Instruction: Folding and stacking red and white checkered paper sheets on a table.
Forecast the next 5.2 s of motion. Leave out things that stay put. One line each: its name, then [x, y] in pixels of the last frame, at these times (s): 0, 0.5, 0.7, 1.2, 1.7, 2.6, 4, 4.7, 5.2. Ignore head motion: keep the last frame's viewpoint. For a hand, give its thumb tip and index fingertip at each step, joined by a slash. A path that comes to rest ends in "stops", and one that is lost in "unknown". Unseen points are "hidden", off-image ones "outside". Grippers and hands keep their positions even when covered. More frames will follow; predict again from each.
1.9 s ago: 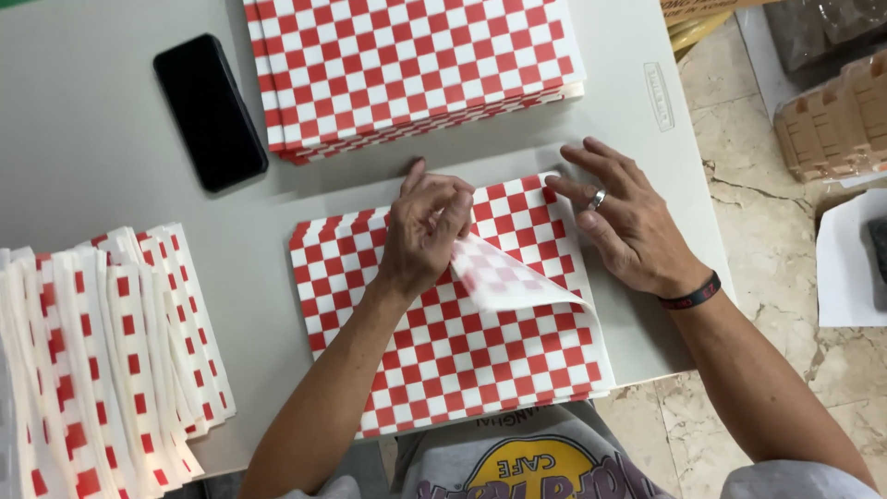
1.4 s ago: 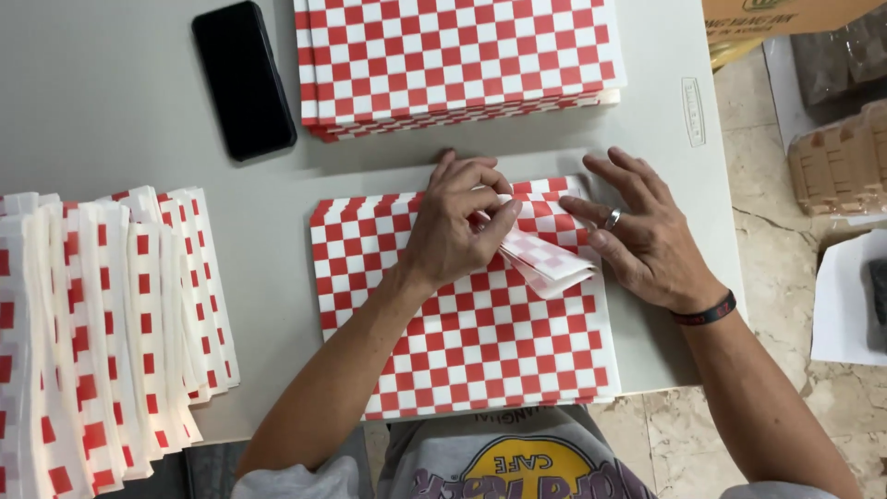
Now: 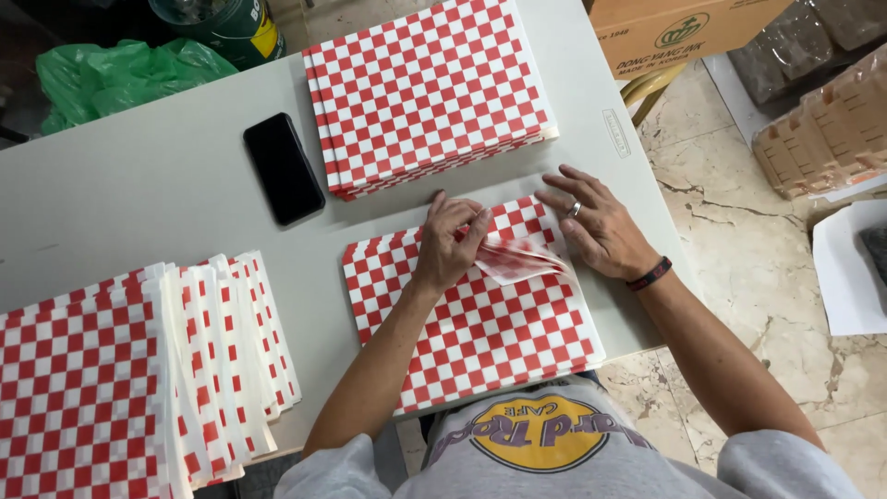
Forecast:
left hand: [492, 215]/[482, 239] [497, 223]/[482, 242] [497, 221]/[483, 239] [498, 223]/[479, 244] [497, 220]/[484, 243] [497, 217]/[482, 241] [495, 218]/[481, 214] [496, 219]/[484, 217] [497, 218]/[482, 242]
right hand: [565, 225]/[537, 195] [553, 234]/[529, 208] [567, 224]/[541, 187] [563, 221]/[538, 194] [550, 231]/[534, 212] [551, 230]/[530, 211] [564, 217]/[539, 201] [569, 216]/[540, 189] [552, 226]/[531, 210]

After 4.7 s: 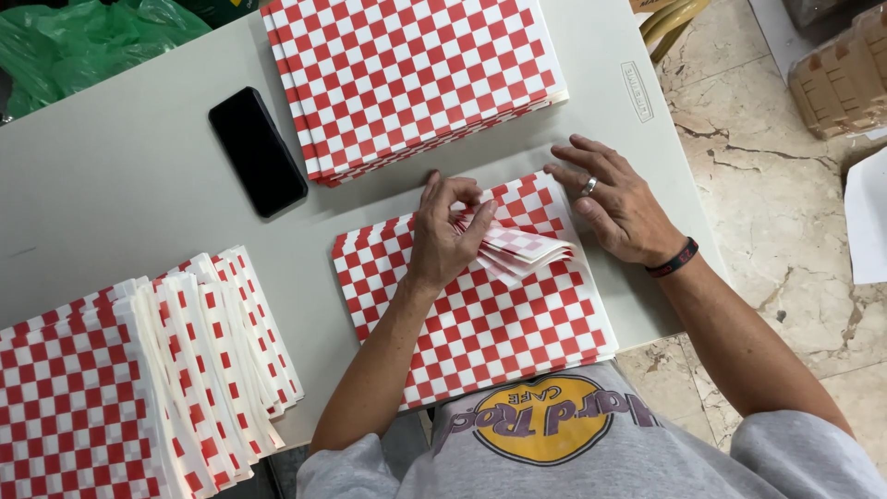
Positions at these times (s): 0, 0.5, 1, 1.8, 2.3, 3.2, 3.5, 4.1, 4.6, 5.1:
red and white checkered paper sheets: [475, 291] [474, 291] [475, 291] [475, 291] [476, 291] [479, 291] [478, 291] [491, 288] [493, 295] [479, 299]
left hand: [495, 206]/[481, 202] [496, 203]/[480, 230] [493, 201]/[478, 230] [488, 200]/[479, 227] [497, 205]/[479, 229] [500, 203]/[481, 229] [495, 201]/[481, 226] [502, 217]/[507, 187] [487, 220]/[505, 213] [484, 204]/[489, 225]
right hand: [579, 203]/[545, 168] [559, 213]/[535, 192] [575, 203]/[543, 183] [573, 205]/[543, 180] [562, 210]/[537, 188] [568, 205]/[544, 187] [576, 206]/[543, 168] [570, 221]/[565, 192] [568, 259]/[548, 242] [598, 178]/[559, 179]

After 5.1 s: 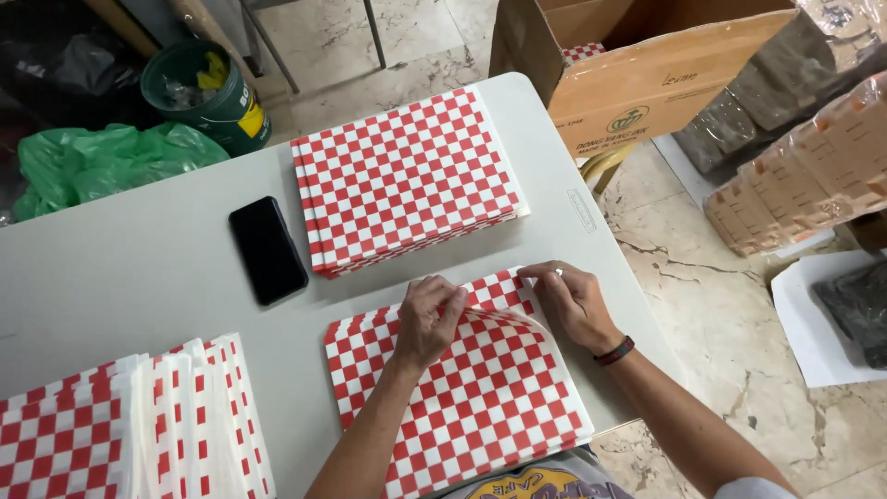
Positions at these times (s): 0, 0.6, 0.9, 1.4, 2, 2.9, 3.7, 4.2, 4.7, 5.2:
left hand: [461, 291]/[465, 310] [476, 308]/[480, 291] [461, 311]/[469, 309] [477, 308]/[466, 313] [477, 303]/[459, 318] [475, 298]/[460, 320] [480, 304]/[465, 292] [481, 297]/[466, 313] [474, 293]/[464, 312] [479, 300]/[461, 313]
right hand: [551, 271]/[521, 273] [528, 277]/[520, 262] [532, 282]/[521, 266] [522, 292]/[508, 270] [525, 297]/[509, 278] [535, 289]/[512, 273] [541, 292]/[518, 258] [526, 296]/[508, 283] [540, 290]/[514, 276] [531, 296]/[511, 274]

